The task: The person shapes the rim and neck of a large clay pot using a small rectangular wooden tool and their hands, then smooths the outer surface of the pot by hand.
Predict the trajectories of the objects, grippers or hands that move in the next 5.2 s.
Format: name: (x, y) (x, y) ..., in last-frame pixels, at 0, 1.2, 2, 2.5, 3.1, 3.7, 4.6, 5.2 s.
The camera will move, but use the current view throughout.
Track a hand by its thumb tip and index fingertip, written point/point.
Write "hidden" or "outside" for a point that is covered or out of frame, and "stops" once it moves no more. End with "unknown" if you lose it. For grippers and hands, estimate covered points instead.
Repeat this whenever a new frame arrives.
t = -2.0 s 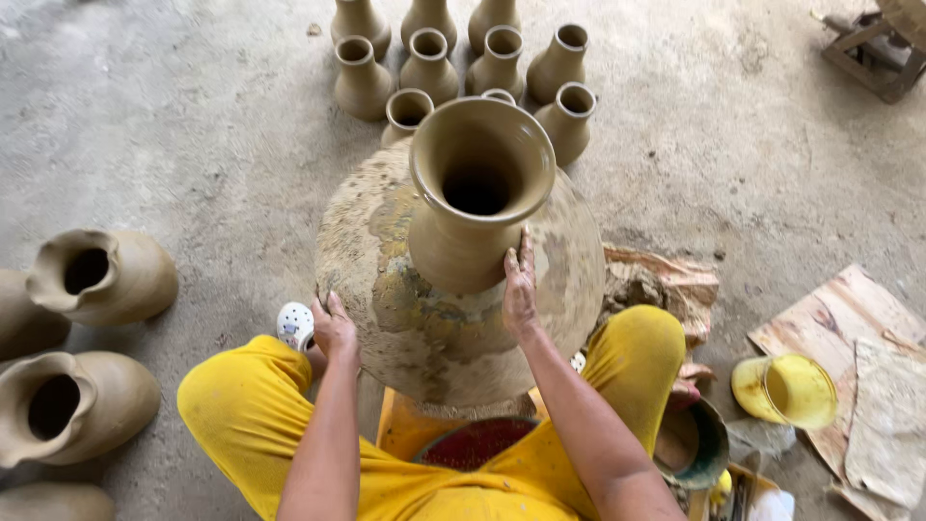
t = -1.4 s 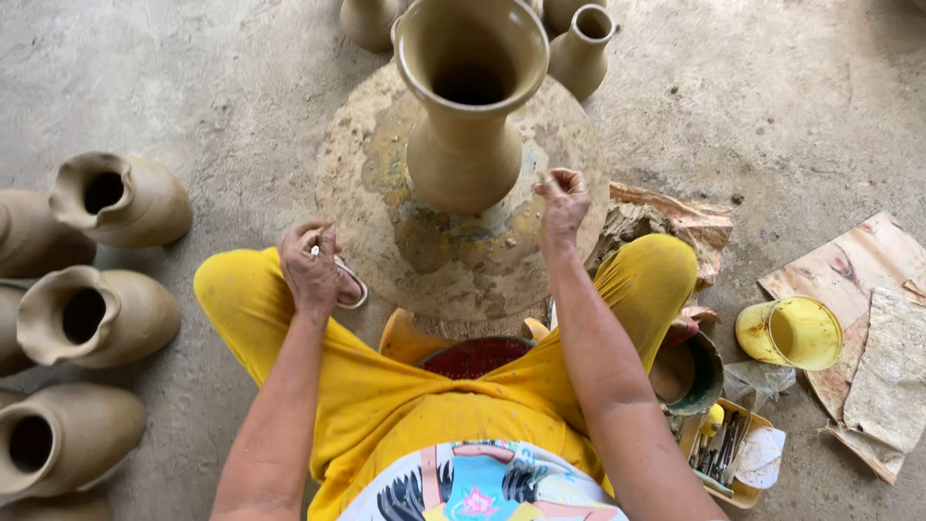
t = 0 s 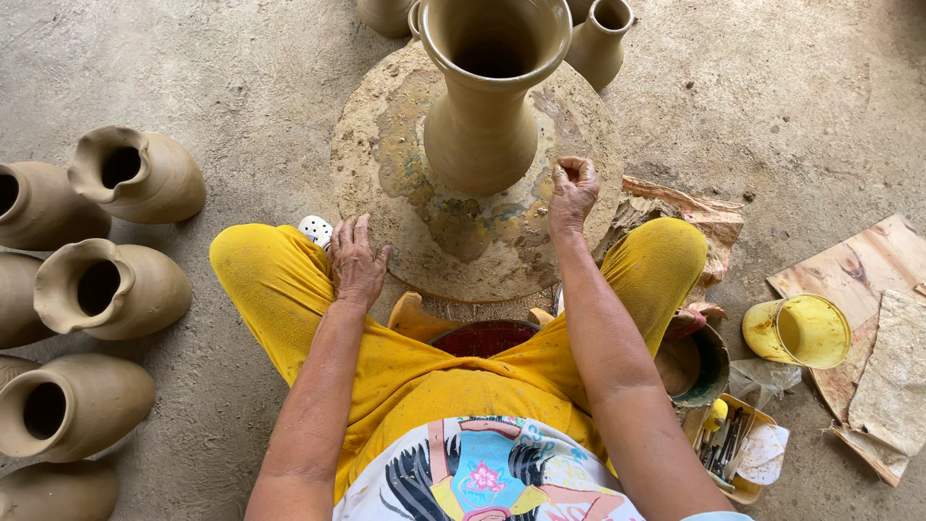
round clay-covered pottery wheel: (475, 191) (474, 195) (477, 196) (476, 197) (475, 198) (472, 204) stops
left hand: (389, 249)/(365, 215) (429, 283)/(373, 223) (436, 289)/(375, 231) (436, 289)/(376, 229) (435, 289)/(375, 231) (430, 280)/(373, 208) (439, 283)/(386, 212) (440, 284)/(386, 214)
right hand: (554, 165)/(561, 161) (547, 140)/(559, 82) (532, 137)/(514, 86) (527, 150)/(515, 91) (518, 154)/(555, 76) (456, 113)/(571, 66) (474, 102)/(542, 68) (528, 128)/(549, 118)

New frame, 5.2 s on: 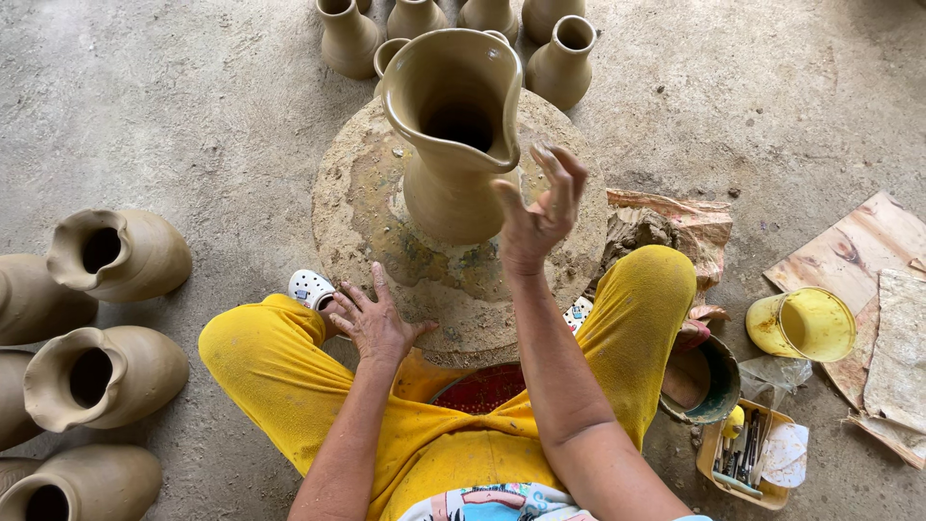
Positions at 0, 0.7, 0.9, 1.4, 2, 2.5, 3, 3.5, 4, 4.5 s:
left hand: (437, 326)/(372, 262) (443, 329)/(383, 264) (446, 329)/(393, 269) (450, 343)/(410, 282) (470, 364)/(444, 299) (453, 345)/(436, 306) (434, 327)/(403, 281) (466, 336)/(452, 298) (397, 291)/(348, 254) (448, 331)/(412, 279)
right hand: (509, 171)/(529, 160) (514, 171)/(526, 151) (500, 176)/(529, 136) (486, 164)/(523, 111) (445, 214)/(503, 136) (490, 222)/(516, 168) (517, 174)/(519, 141) (557, 142)/(555, 113) (546, 161)/(528, 149) (579, 168)/(577, 160)

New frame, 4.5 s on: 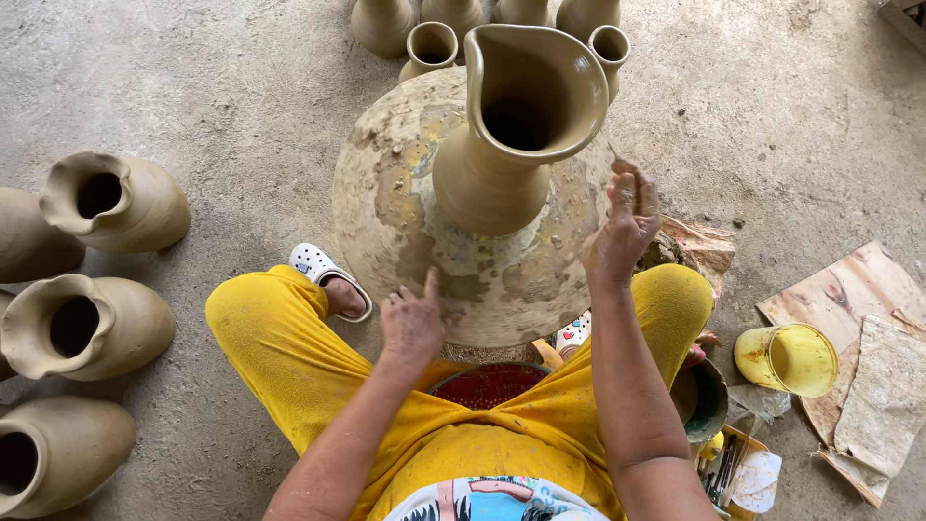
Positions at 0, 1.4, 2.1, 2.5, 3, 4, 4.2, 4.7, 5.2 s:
large wet clay pot with flared rim: (509, 133) (500, 131) (495, 148) (495, 148) (497, 144) (495, 150) (498, 145) (496, 149) (472, 161)
round clay-covered pottery wheel: (476, 232) (477, 232) (472, 251) (473, 250) (472, 250) (471, 252) (469, 254) (471, 255) (463, 251)
left hand: (460, 321)/(431, 265) (398, 197)/(365, 175) (420, 263)/(374, 239) (427, 267)/(383, 242) (428, 269)/(384, 246) (426, 269)/(384, 245) (424, 268)/(382, 243) (419, 260)/(377, 232) (354, 244)/(318, 240)
right hand: (620, 178)/(619, 169) (525, 234)/(595, 172) (529, 194)/(564, 143) (536, 178)/(548, 150) (506, 187)/(580, 139) (514, 180)/(546, 139) (513, 190)/(570, 138) (524, 194)/(551, 152) (556, 191)/(597, 145)

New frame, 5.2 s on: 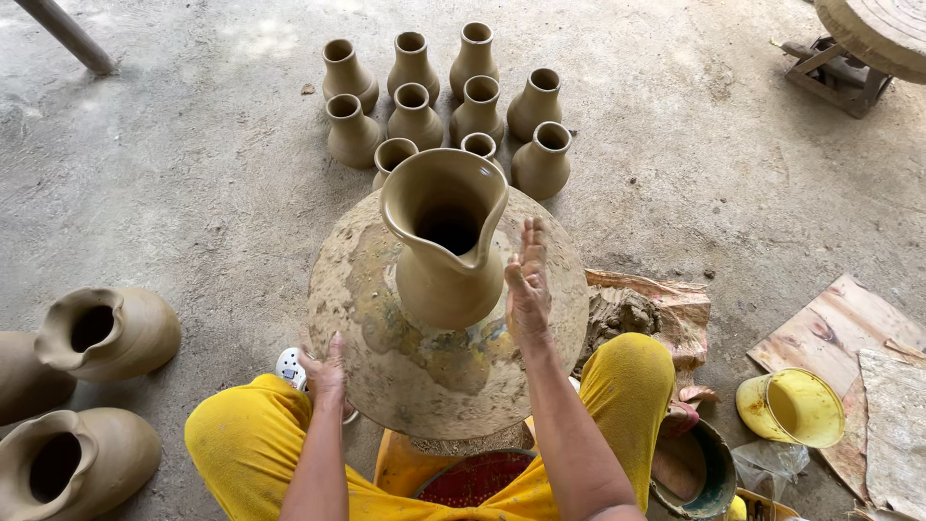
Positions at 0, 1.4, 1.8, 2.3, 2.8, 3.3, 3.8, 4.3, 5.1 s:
large wet clay pot with flared rim: (447, 239) (450, 235) (455, 234) (461, 235) (463, 230) (445, 215) stops
round clay-covered pottery wheel: (449, 326) (443, 326) (448, 324) (452, 323) (451, 320) (446, 299) (450, 302) stops
left hand: (341, 333)/(307, 333) (326, 287)/(301, 288) (308, 303)/(303, 322) (316, 304)/(313, 324) (320, 307)/(313, 325) (315, 319)/(309, 338) (319, 321)/(317, 344) (321, 322)/(322, 346) (321, 322)/(325, 347)
right hand: (508, 268)/(546, 219) (571, 244)/(578, 241) (546, 257)/(550, 251) (525, 267)/(532, 260) (498, 277)/(540, 240) (460, 255)/(519, 211) (464, 247)/(494, 215) (466, 249)/(503, 206) (460, 237)/(514, 201)

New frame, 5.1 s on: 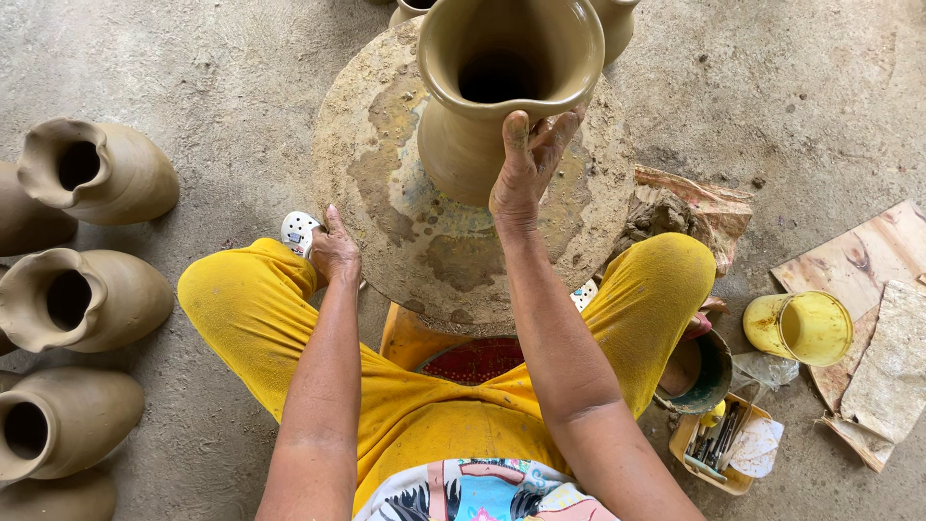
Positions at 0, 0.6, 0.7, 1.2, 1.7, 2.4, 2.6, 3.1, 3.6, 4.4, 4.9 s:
left hand: (328, 206)/(332, 233) (330, 206)/(329, 233) (331, 206)/(328, 232) (330, 207)/(326, 231) (330, 208)/(331, 232) (332, 210)/(328, 233) (332, 211)/(329, 235) (334, 214)/(330, 239) (333, 216)/(328, 239) (336, 228)/(335, 247) (370, 274)/(371, 285)
right hand: (511, 123)/(579, 86) (514, 94)/(596, 76) (515, 95)/(598, 79) (529, 116)/(631, 87) (510, 125)/(626, 95) (479, 165)/(529, 101) (463, 175)/(500, 114) (479, 168)/(547, 127) (452, 177)/(506, 131) (577, 142)/(597, 92) (574, 147)/(581, 108)

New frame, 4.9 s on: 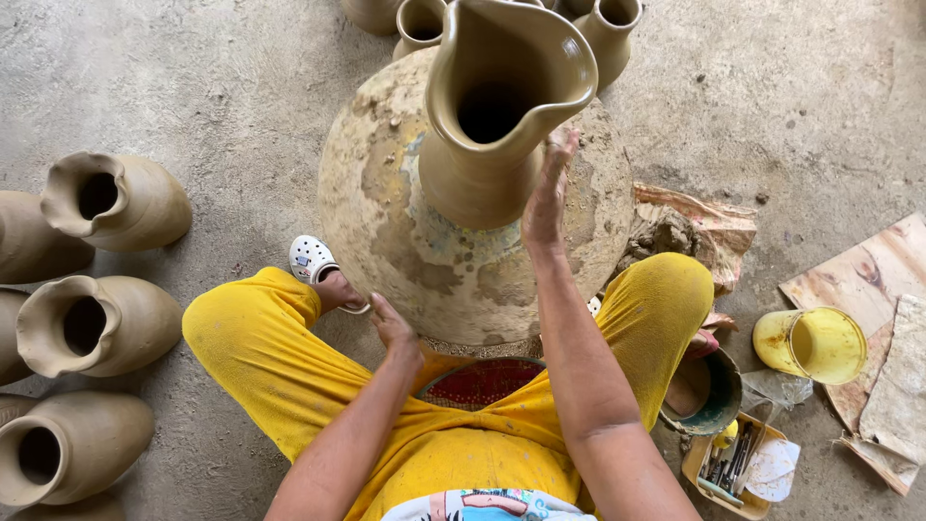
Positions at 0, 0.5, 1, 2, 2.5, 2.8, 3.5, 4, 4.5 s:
left hand: (374, 291)/(376, 300) (456, 321)/(455, 321) (463, 323)/(438, 319) (469, 323)/(440, 313) (464, 323)/(436, 315) (407, 309)/(408, 310) (446, 326)/(407, 268) (467, 337)/(443, 282) (364, 224)/(330, 160)
right hand: (568, 161)/(575, 121) (549, 168)/(545, 126) (518, 178)/(540, 139) (514, 178)/(540, 142) (515, 176)/(544, 144) (515, 178)/(543, 144) (515, 174)/(547, 149) (530, 173)/(560, 143) (553, 185)/(600, 147)

